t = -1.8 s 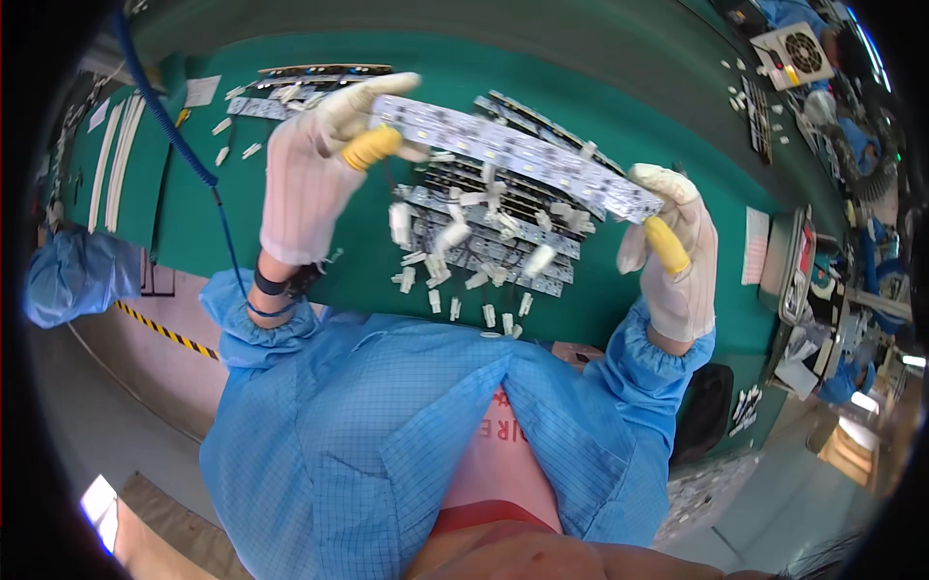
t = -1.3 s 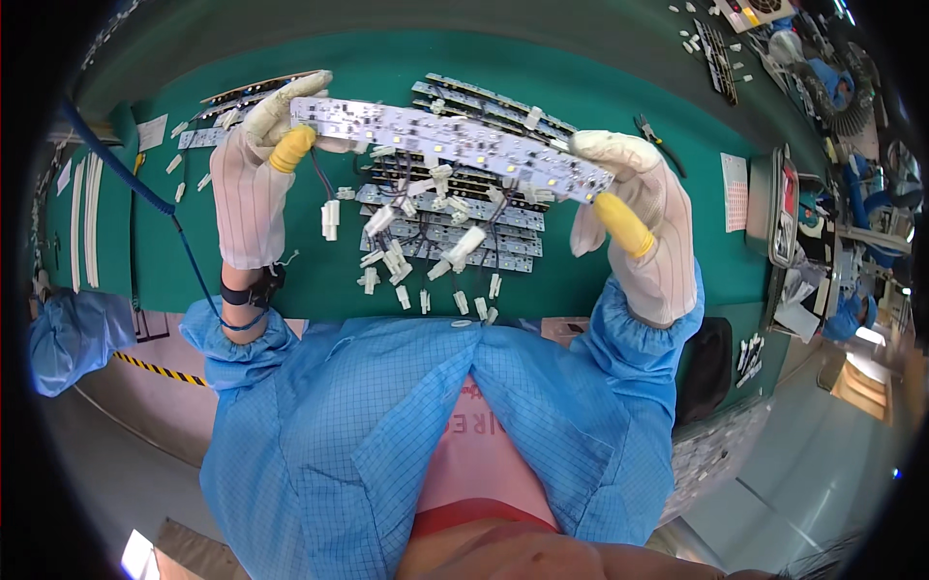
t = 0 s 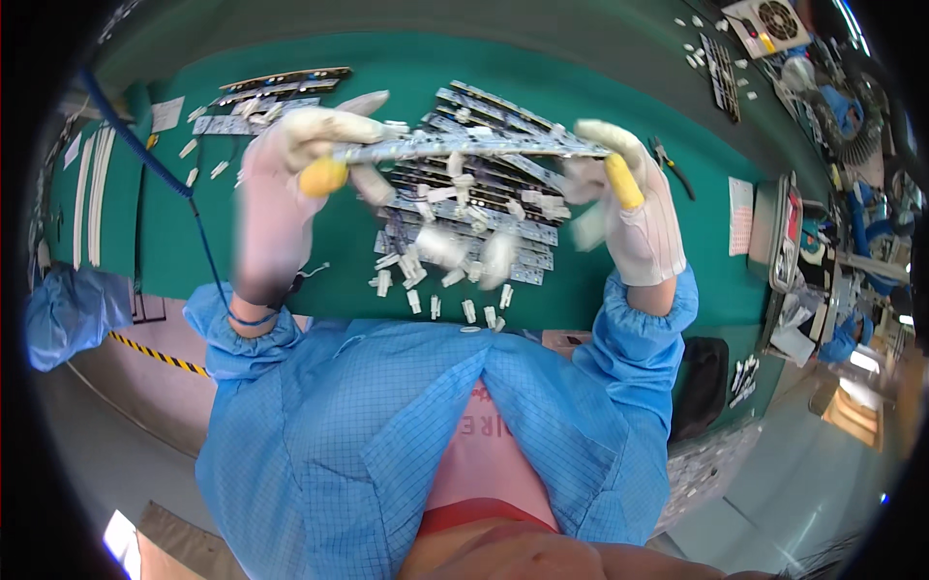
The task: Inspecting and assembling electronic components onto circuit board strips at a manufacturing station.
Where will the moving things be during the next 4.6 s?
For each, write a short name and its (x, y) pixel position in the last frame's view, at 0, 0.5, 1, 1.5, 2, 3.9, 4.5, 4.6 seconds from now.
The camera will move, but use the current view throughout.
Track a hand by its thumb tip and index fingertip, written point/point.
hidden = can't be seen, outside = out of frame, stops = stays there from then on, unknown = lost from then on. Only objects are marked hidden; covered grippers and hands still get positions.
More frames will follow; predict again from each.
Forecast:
white LED circuit board strip with wire connectors: (467, 146) (473, 139) (461, 131) (282, 65) stops
white LED circuit board strip with wire connectors: (515, 109) (515, 109) (515, 109) (525, 107) (488, 154) (457, 151) (468, 134) (462, 145)
left hand: (351, 167)/(370, 117) (343, 113)/(358, 79) (350, 120)/(371, 89) (219, 57)/(232, 35) (365, 146)/(398, 130) (322, 142)/(321, 87) (351, 146)/(345, 83) (339, 131)/(335, 78)
right hand: (621, 149)/(585, 127) (638, 167)/(572, 169) (628, 158)/(582, 123) (591, 134)/(584, 118) (577, 179)/(602, 125) (614, 198)/(599, 148) (617, 171)/(599, 136) (610, 192)/(597, 149)

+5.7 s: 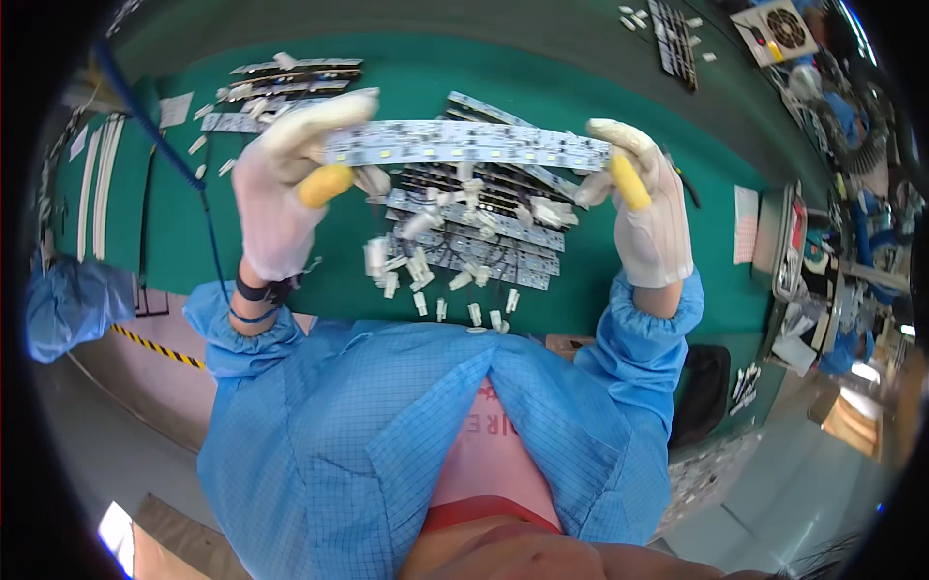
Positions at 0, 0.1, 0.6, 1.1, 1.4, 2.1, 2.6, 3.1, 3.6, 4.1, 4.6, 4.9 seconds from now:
white LED circuit board strip with wire connectors: (467, 142) (475, 136) (472, 141) (486, 141) (302, 58) hidden hidden hidden hidden hidden hidden hidden
bunch of wired circuit board strips: (276, 94) (276, 94) (276, 94) (276, 94) (274, 100) outside outside stops
bunch of wired circuit board strips: (674, 42) (674, 42) (674, 42) (674, 42) (674, 42) (674, 42) (635, 12) (558, 30) (521, 97) stops
white LED circuit board strip with wire connectors: hidden hidden hidden hidden hidden hidden hidden (514, 45) outside (542, 96) (539, 98) (530, 94)
left hand: (351, 166)/(359, 100) (344, 141)/(364, 111) (326, 125)/(337, 101) (363, 117)/(378, 98) (253, 45)/(258, 33) outside (485, 120)/(488, 103) (427, 52)/(439, 39) (304, 22)/(309, 2) (444, 116)/(422, 10) (433, 139)/(442, 56) (415, 134)/(425, 56)
right hand: (616, 147)/(596, 131) (624, 158)/(596, 140) (627, 168)/(592, 174) (594, 184)/(595, 132) (581, 154)/(574, 124) (578, 164)/(560, 140) (605, 37)/(651, 25) (595, 94)/(584, 66) (585, 142)/(579, 87) (654, 124)/(630, 105) (688, 128)/(656, 94) (690, 140)/(657, 100)

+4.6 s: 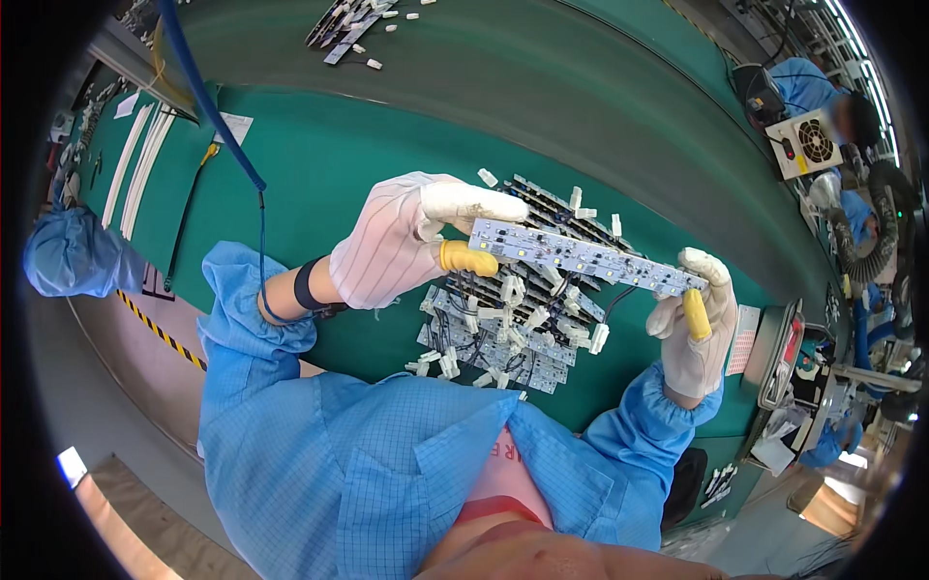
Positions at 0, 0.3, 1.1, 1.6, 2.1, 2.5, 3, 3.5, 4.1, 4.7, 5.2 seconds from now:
white LED circuit board strip with wire connectors: (588, 257) (580, 251) (597, 260) (593, 252) (594, 250) (577, 234) (577, 242) (581, 252) (583, 235) (587, 243) (585, 226)
left hand: (494, 280)/(517, 204) (480, 275)/(501, 198) (472, 245)/(481, 173) (457, 185)/(468, 159) (475, 235)/(489, 169) (483, 209)/(491, 155) (486, 238)/(501, 168) (456, 169)/(479, 132) (477, 212)/(489, 149) (447, 164)/(466, 163) (444, 166)/(477, 153)
right hand: (702, 302)/(685, 247) (701, 310)/(684, 256) (688, 312)/(683, 268) (710, 335)/(677, 268) (703, 295)/(675, 253) (686, 288)/(669, 251) (692, 284)/(668, 243) (672, 344)/(651, 275) (697, 285)/(665, 242) (687, 305)/(649, 274) (692, 269)/(650, 263)

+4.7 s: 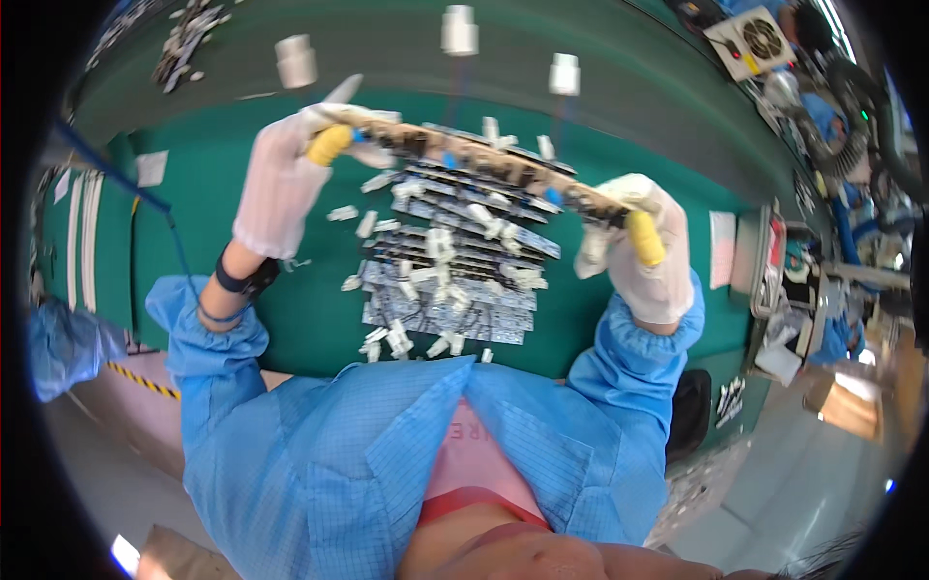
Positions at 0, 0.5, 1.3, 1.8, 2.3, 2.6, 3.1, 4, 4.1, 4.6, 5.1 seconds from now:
white LED circuit board strip with wire connectors: (491, 167) (481, 149) (258, 127) stops
white LED circuit board strip with wire connectors: hidden hidden (511, 92) (464, 132) stops
white LED circuit board strip with wire connectors: hidden hidden (484, 160) (470, 160) (492, 169) (505, 174) (502, 168) (487, 167) (488, 167) (470, 169) (469, 177)
left hand: (339, 131)/(360, 124) (328, 134)/(364, 110) (260, 93)/(330, 76) (382, 163)/(380, 147) (375, 193)/(400, 94) (393, 206)/(399, 139) (385, 204)/(386, 135) (344, 140)/(352, 100) (343, 136)/(353, 106) (332, 140)/(354, 106) (353, 152)/(370, 123)
right hand: (636, 215)/(590, 190) (638, 175)/(589, 178) (585, 148)/(589, 136) (544, 181)/(550, 137) (596, 201)/(599, 177) (617, 187)/(602, 150) (661, 186)/(624, 153) (648, 240)/(613, 173) (654, 249)/(615, 176) (608, 240)/(617, 159) (638, 233)/(647, 215)

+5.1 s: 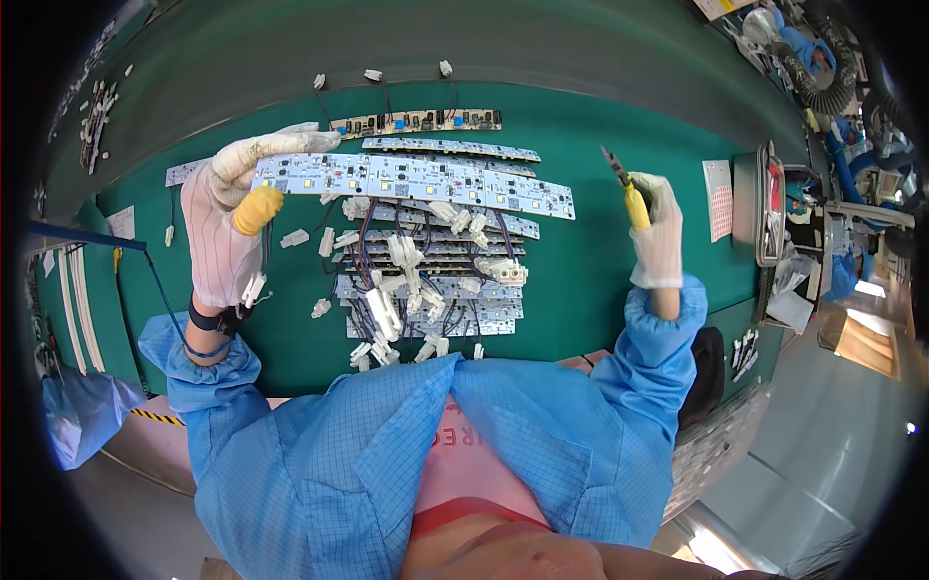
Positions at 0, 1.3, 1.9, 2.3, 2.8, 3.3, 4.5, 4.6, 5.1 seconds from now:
white LED circuit board strip with wire connectors: (414, 178) (417, 203) (400, 194) (372, 157) (382, 162) (407, 160) (377, 152) (368, 156) (394, 151)
cutting pliers with black and yellow handles: (626, 181) (545, 198) (611, 142) hidden hidden hidden hidden hidden hidden
left hand: (284, 182)/(302, 143) (308, 215)/(313, 154) (311, 200)/(317, 154) (312, 205)/(323, 136) (331, 230)/(324, 148) (313, 214)/(308, 135) (303, 201)/(293, 120) (310, 211)/(301, 123) (285, 155)/(288, 102)
right hand: (625, 196)/(632, 175) (546, 237)/(563, 184) (610, 163)/(622, 134) (604, 154)/(556, 118) (602, 156)/(570, 121) (587, 182)/(573, 133) (612, 163)/(558, 119) (618, 164)/(558, 118) (569, 189)/(545, 134)

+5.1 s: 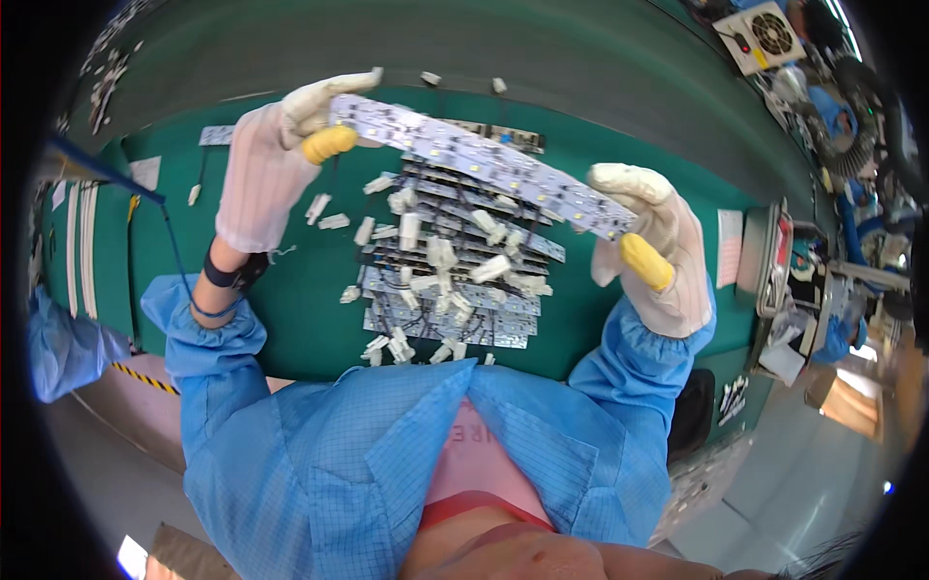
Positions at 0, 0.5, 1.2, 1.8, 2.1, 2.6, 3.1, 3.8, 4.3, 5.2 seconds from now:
white LED circuit board strip with wire connectors: (483, 133) hidden hidden (481, 125) (536, 130) (507, 193) (507, 170) (500, 175) (500, 180) (490, 168)
white LED circuit board strip with wire connectors: (485, 161) (486, 151) (497, 146) (231, 128) stops
left hand: (344, 138)/(355, 86) (353, 143)/(371, 122) (334, 115)/(358, 102) (231, 105)/(229, 79) (320, 146)/(416, 95) (416, 217)/(427, 137) (390, 214)/(394, 136) (358, 197)/(373, 131) (346, 195)/(355, 111) (354, 180)/(365, 112)
right hand: (622, 226)/(600, 171) (646, 177)/(606, 159) (666, 193)/(604, 180) (548, 130)/(546, 107) (628, 169)/(606, 153) (616, 190)/(600, 184) (678, 207)/(641, 152) (675, 218)/(640, 173) (679, 252)/(636, 179) (671, 226)/(632, 163)

